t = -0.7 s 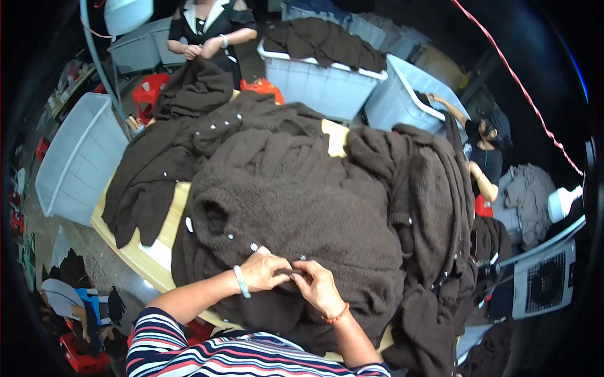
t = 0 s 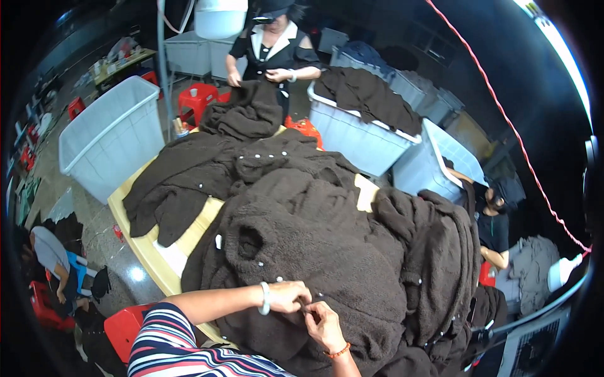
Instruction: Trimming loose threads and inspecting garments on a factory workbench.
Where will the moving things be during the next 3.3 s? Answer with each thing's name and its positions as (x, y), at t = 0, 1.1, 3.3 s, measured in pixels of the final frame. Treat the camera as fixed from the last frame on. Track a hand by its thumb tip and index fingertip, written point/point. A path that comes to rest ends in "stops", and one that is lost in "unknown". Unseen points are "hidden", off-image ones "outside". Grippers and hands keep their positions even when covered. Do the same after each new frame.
brown fleece cardigan: (307, 278) (343, 291) (327, 274)
left hand: (298, 304)/(305, 299) (310, 287)/(308, 284) (308, 298)/(313, 296)
right hand: (306, 313)/(307, 308) (304, 308)/(309, 302) (310, 305)/(311, 297)

